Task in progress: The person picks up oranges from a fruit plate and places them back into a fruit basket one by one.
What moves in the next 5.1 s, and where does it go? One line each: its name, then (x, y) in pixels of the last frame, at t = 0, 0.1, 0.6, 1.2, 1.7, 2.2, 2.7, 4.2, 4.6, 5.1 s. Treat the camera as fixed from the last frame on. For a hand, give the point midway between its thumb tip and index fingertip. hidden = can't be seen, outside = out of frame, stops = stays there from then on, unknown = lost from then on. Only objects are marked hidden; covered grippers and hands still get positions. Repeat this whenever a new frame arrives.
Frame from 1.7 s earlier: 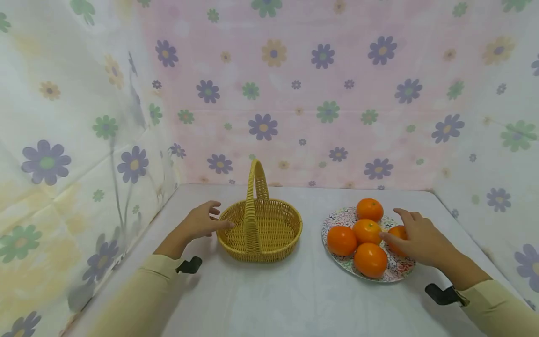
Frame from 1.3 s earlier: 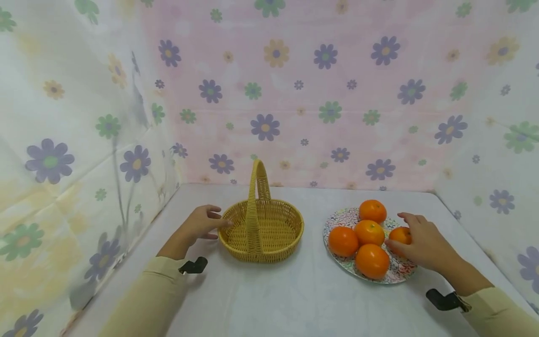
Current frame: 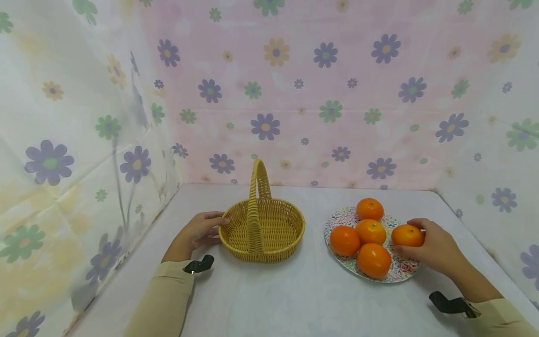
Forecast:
orange: (408, 238) (408, 237) (412, 224) (389, 201) (369, 193) (352, 189) (326, 195) (285, 228) (283, 229) (282, 231)
right hand: (396, 236) (397, 235) (399, 220) (377, 198) (358, 190) (342, 185) (314, 193) (274, 227) (271, 229) (271, 231)

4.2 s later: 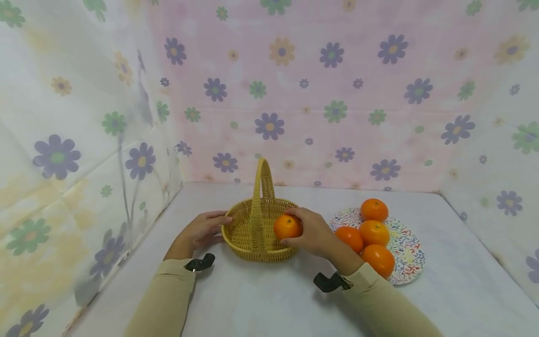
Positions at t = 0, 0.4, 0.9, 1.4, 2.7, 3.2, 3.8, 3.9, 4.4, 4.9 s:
right hand: (277, 226) (274, 228) (274, 230) (274, 231) (277, 228) (295, 211) (334, 188) (340, 186) (359, 188) (363, 197)

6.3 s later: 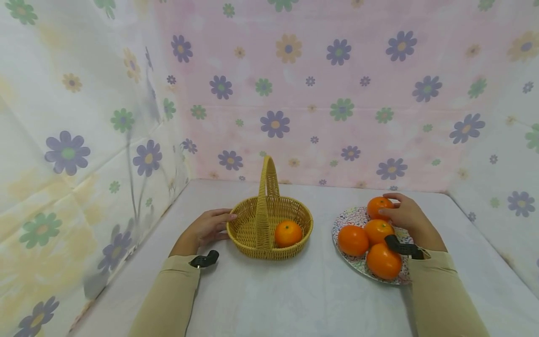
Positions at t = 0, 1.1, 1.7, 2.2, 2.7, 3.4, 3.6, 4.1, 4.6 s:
orange: (381, 209) (386, 207) (385, 210) (389, 212) (388, 202) (373, 193) (363, 194) (343, 192) (321, 199)
right hand: (375, 203) (383, 202) (385, 204) (385, 208) (383, 197) (368, 187) (357, 189) (336, 186) (314, 193)

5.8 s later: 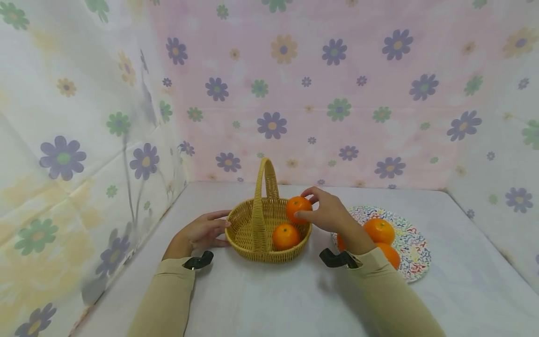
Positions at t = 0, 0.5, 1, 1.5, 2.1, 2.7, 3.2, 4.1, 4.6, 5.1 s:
orange: (299, 210) (297, 212) (295, 215) (245, 232) stops
right hand: (292, 205) (291, 207) (289, 210) (291, 211) (291, 211) (304, 211) (320, 214) (352, 213) (368, 221) (369, 228)

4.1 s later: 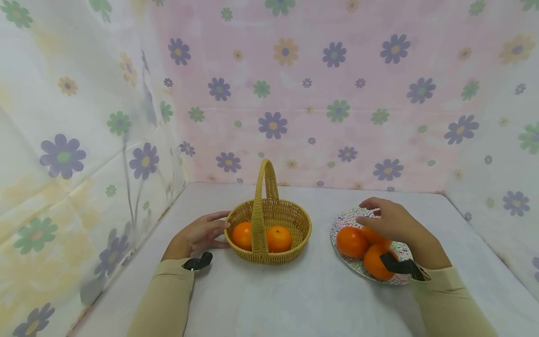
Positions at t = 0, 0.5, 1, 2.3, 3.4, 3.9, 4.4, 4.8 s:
orange: (376, 234) (376, 234) (377, 233) (354, 209) (290, 209) (283, 211) (285, 216) (285, 218)
right hand: (351, 214) (367, 222) (368, 230) (344, 206) (281, 208) (276, 212) (283, 210) (313, 219)

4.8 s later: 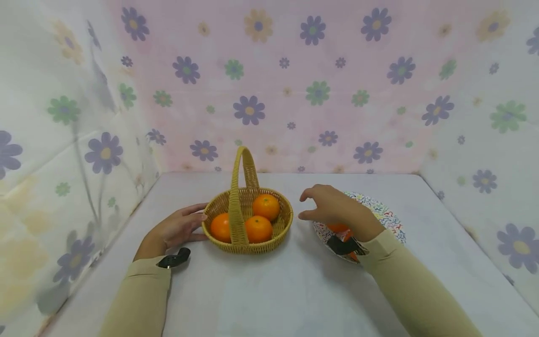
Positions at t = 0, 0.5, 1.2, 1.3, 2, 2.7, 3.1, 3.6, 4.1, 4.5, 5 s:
orange: (338, 225) (338, 225) (338, 225) (338, 225) (341, 226) (342, 224) (347, 217) (348, 210) (348, 204) (349, 201) (342, 197)
right hand: (293, 210) (321, 207) (332, 214) (334, 215) (335, 221) (335, 218) (337, 211) (337, 204) (336, 198) (334, 195) (327, 190)

